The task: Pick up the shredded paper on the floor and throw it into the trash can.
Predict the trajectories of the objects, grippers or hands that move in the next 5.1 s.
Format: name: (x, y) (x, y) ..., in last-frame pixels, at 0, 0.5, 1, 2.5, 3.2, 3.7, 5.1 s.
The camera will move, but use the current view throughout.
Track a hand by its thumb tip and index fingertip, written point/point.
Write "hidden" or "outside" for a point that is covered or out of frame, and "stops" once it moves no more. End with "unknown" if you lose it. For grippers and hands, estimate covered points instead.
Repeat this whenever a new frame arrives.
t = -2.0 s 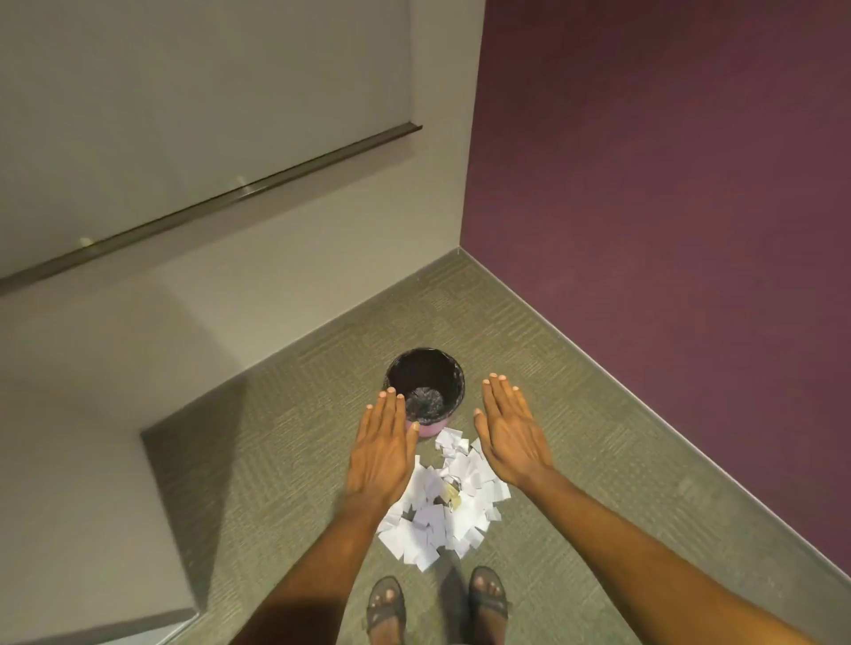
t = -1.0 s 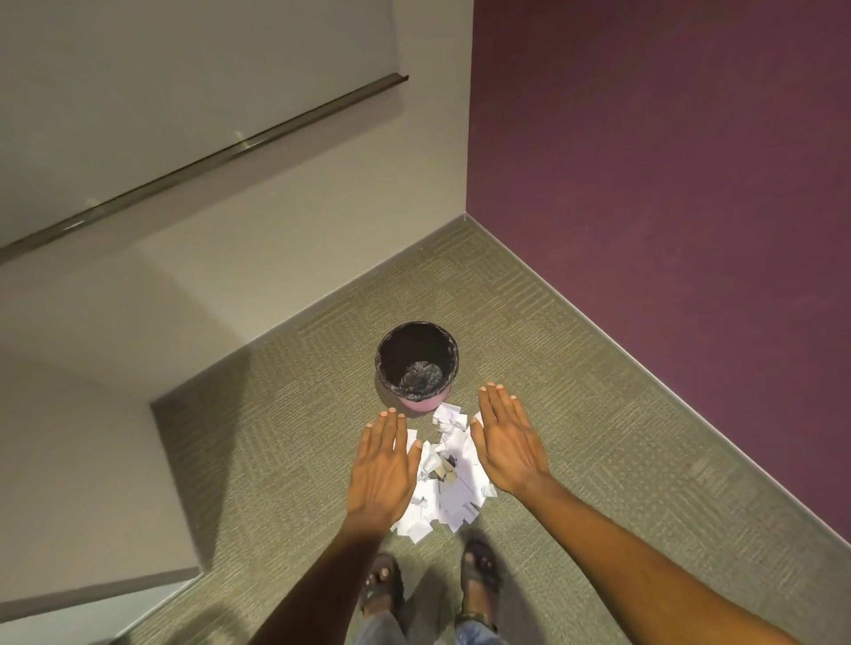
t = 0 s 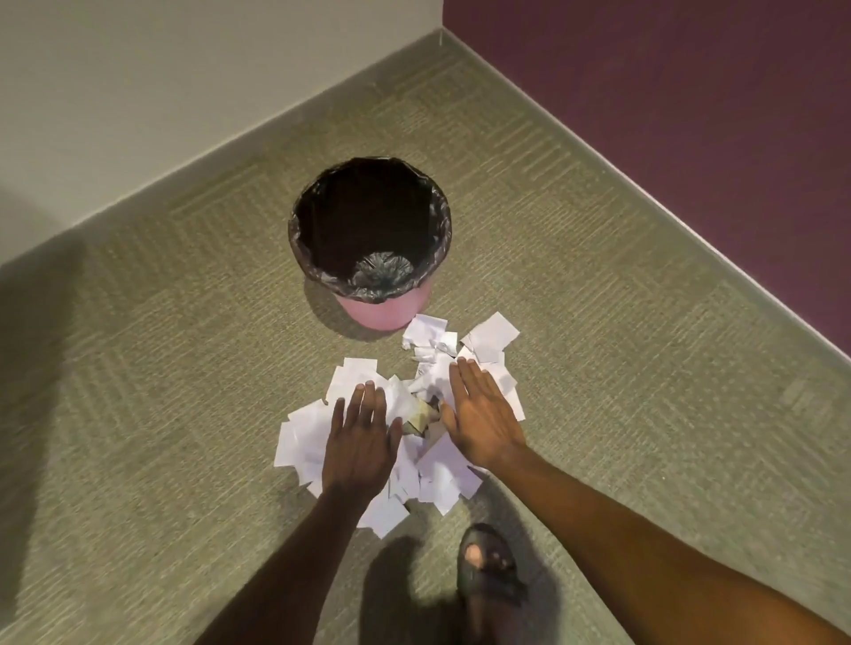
crumpled white paper bunch: (432, 378) (432, 378) (429, 378) (409, 231) hidden hidden hidden
crumpled yellow and white paper: (420, 416) (420, 416) (420, 416) (420, 416) (420, 416) hidden (428, 398)
left hand: (395, 421)/(378, 404) (405, 402)/(389, 381) (399, 408)/(399, 376) (301, 228)/(304, 205) (322, 358)/(316, 349) (386, 442)/(373, 395) (376, 414)/(389, 409)
right hand: (446, 398)/(456, 360) (430, 394)/(440, 360) (437, 398)/(443, 366) (424, 238)/(417, 235) (442, 262)/(432, 267) (409, 423)/(394, 379) (428, 391)/(428, 377)

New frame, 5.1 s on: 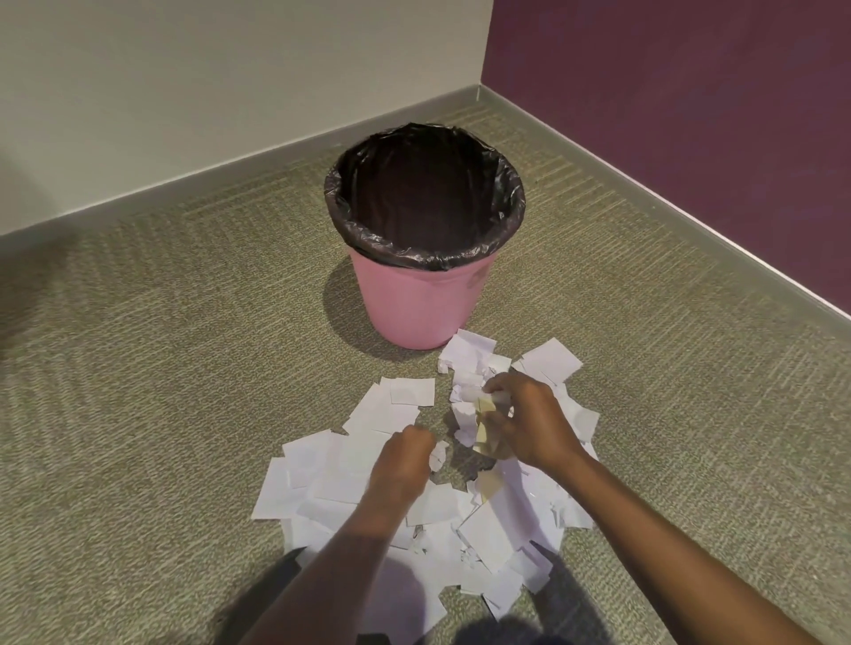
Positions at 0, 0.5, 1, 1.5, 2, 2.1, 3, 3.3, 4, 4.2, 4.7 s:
folded white paper scraps: (436, 456) (396, 217) hidden hidden hidden hidden hidden hidden hidden hidden hidden
crumpled yellow and white paper: (487, 420) (472, 197) hidden hidden hidden hidden hidden hidden hidden hidden hidden
bunch of white paper pieces: (372, 432) (372, 432) (372, 432) (372, 432) (382, 431) (384, 432) (363, 428) (358, 452) (396, 162) (401, 207) hidden
small white paper wad: hidden (434, 456) (434, 456) (434, 456) (436, 450) (437, 448) (440, 437) (459, 416) (463, 171) hidden hidden
left hand: (406, 449)/(422, 444) (413, 228)/(410, 215) (352, 234)/(362, 247) (400, 460)/(372, 416) (404, 470)/(385, 428) (396, 466)/(388, 436) (353, 419)/(379, 407) (368, 424)/(375, 408) (390, 159)/(369, 134) (384, 162)/(360, 141) (421, 429)/(411, 407)
right hand: (489, 408)/(489, 389) (482, 175)/(497, 157) (489, 266)/(481, 269) (458, 463)/(465, 440) (453, 475)/(440, 459) (459, 476)/(441, 462) (462, 443)/(465, 452) (473, 423)/(487, 431) (457, 181)/(466, 152) (480, 188)/(476, 167) (504, 435)/(523, 405)

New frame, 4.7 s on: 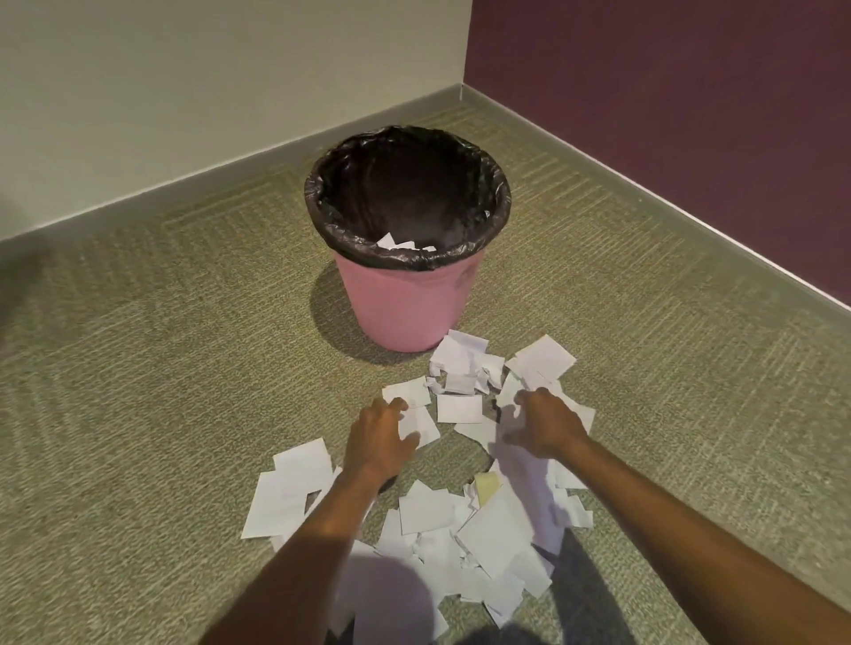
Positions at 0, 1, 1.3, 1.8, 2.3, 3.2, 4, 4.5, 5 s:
flat stack of white paper pieces: hidden (526, 460) (511, 448) (498, 438) (457, 411) (382, 213) hidden hidden hidden
bunch of white paper scraps: hidden (566, 424) (550, 424) (548, 422) (559, 386) hidden hidden hidden hidden
white paper pieces with yellow scrap: (493, 527) (493, 527) (493, 527) (493, 527) (493, 527) (493, 527) (493, 527) (493, 525) (467, 462)
bunch of white paper pieces: hidden hidden hidden hidden hidden (506, 426) (511, 435) (511, 449) (531, 425)
left hand: (416, 434)/(404, 412) (525, 465)/(495, 419) (509, 460)/(484, 437) (485, 435)/(479, 427) (443, 406)/(441, 395) (368, 218)/(352, 208) (490, 462)/(458, 439) (479, 512)/(471, 467) (458, 455)/(458, 445)
right hand: (500, 437)/(518, 405) (591, 421)/(582, 399) (535, 456)/(554, 429) (566, 428)/(561, 434) (565, 399)/(562, 378) (469, 216)/(455, 196) (526, 455)/(516, 405) (522, 451)/(512, 421) (537, 414)/(540, 409)

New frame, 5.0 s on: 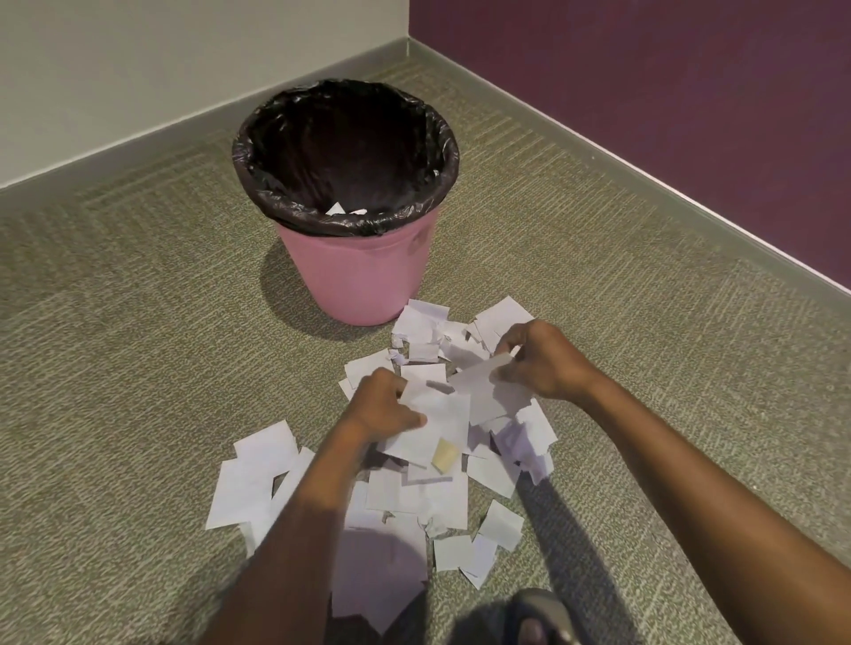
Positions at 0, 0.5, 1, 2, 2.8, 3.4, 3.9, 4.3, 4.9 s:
white paper pieces with yellow scrap: (428, 428) (331, 269) (319, 184) hidden hidden hidden hidden hidden hidden
bunch of white paper pieces: (489, 386) (449, 211) (360, 165) hidden hidden hidden hidden hidden hidden
pair of white paper squares: (364, 372) (364, 372) (364, 372) (379, 392) (376, 379) (241, 126) hidden hidden hidden
small crumpled white paper scraps: (443, 347) (443, 347) (443, 347) (420, 354) (420, 363) (426, 170) (371, 155) hidden hidden
left hand: (422, 422)/(421, 413) (310, 260)/(305, 231) (313, 114)/(274, 115) (383, 410)/(379, 354) (361, 386)/(363, 382) (259, 165)/(244, 144) (316, 90)/(307, 124) (375, 250)/(367, 297) (441, 425)/(443, 373)
right hand: (497, 375)/(499, 370) (477, 203)/(479, 197) (391, 149)/(397, 140) (429, 399)/(408, 339) (435, 369)/(443, 369) (408, 179)/(405, 148) (393, 136)/(400, 108) (468, 233)/(463, 233) (488, 399)/(490, 349)

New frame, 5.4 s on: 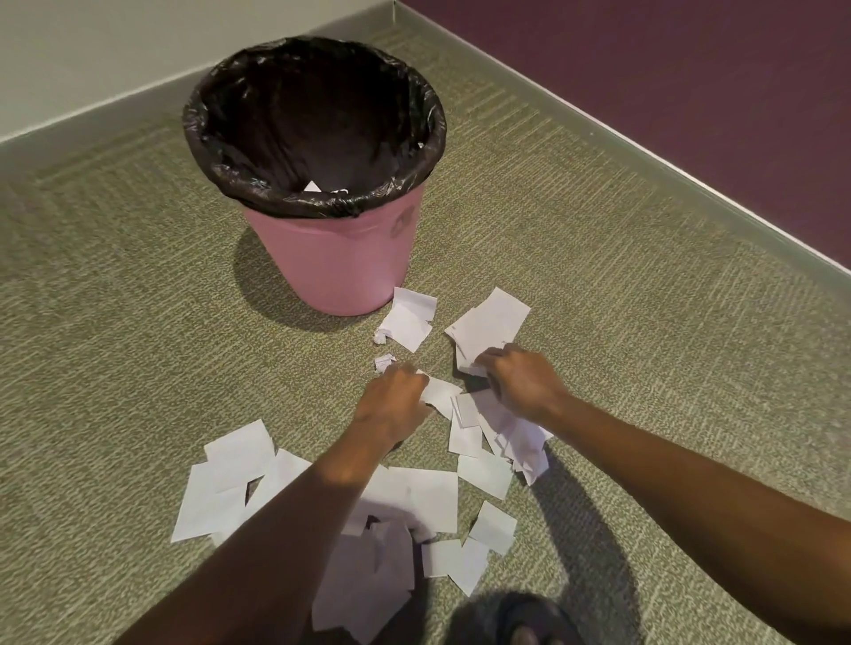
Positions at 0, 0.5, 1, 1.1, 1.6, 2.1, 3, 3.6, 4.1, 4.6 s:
white paper scrap: (440, 395) (439, 399) (422, 388) (425, 391) (446, 400) (430, 327) hidden hidden hidden hidden
bunch of white paper squares: (487, 328) (492, 334) (497, 326) (491, 326) (483, 339) (479, 251) hidden hidden hidden hidden
bunch of white paper pieces: (223, 477) (223, 477) (223, 477) (223, 477) (223, 477) (223, 477) (223, 477) (223, 477) (228, 468) (269, 474)
left hand: (421, 397)/(418, 386) (460, 420)/(428, 371) (491, 412)/(455, 382) (475, 409)/(455, 382) (434, 418)/(436, 418) (408, 348)/(402, 336) (230, 145)/(242, 189) (379, 452)/(348, 402) (290, 489)/(271, 431) (279, 458)/(289, 459)
right hand: (490, 372)/(484, 373) (466, 382)/(483, 366) (449, 358)/(471, 335) (452, 354)/(467, 340) (504, 334)/(484, 315) (506, 228)/(499, 203) (415, 132)/(408, 113) (439, 409)/(432, 357) (461, 384)/(442, 362) (450, 373)/(435, 356)

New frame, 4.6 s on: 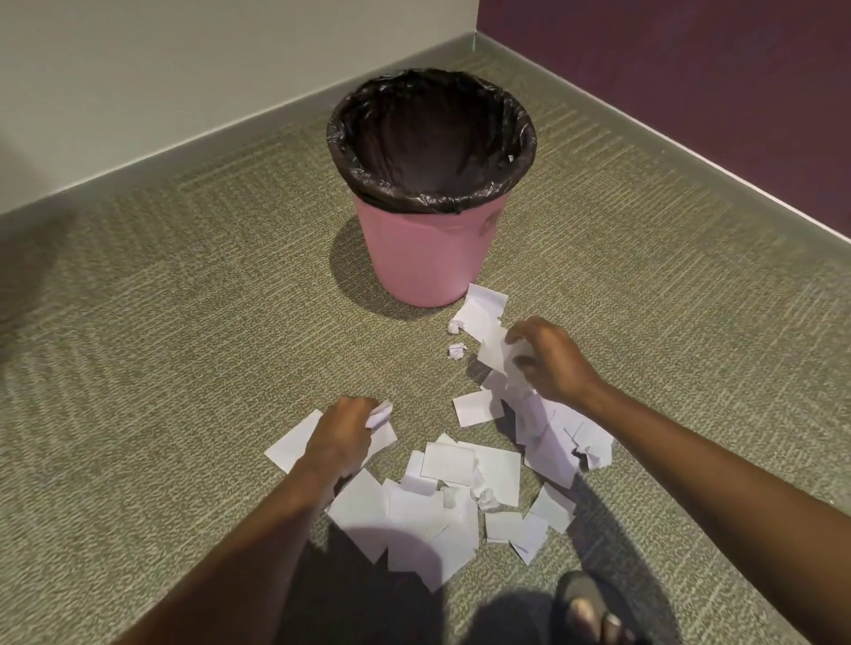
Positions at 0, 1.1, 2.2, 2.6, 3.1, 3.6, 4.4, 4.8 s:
bunch of white paper pieces: (374, 419) (419, 153) hidden hidden hidden hidden hidden hidden
white paper piece: (504, 354) (450, 136) hidden hidden hidden hidden hidden hidden
bunch of white paper scraps: (448, 464) (448, 464) (469, 472) (468, 467) (472, 473) (463, 464) (426, 59) (456, 187)
bunch of white paper pieces: (543, 426) (543, 426) (530, 418) (527, 423) (521, 418) (513, 407) (503, 326) (501, 278)
left hand: (366, 420)/(374, 422) (422, 102)/(390, 99) (461, 487)/(464, 434) (463, 474)/(460, 432) (463, 488)/(468, 437) (457, 473)/(460, 441) (429, 90)/(410, 59) (416, 154)/(414, 143)
right hand: (522, 358)/(509, 342) (468, 111)/(464, 104) (539, 435)/(522, 402) (524, 436)/(519, 405) (523, 445)/(516, 399) (517, 424)/(512, 391) (485, 352)/(486, 297) (480, 303)/(482, 250)

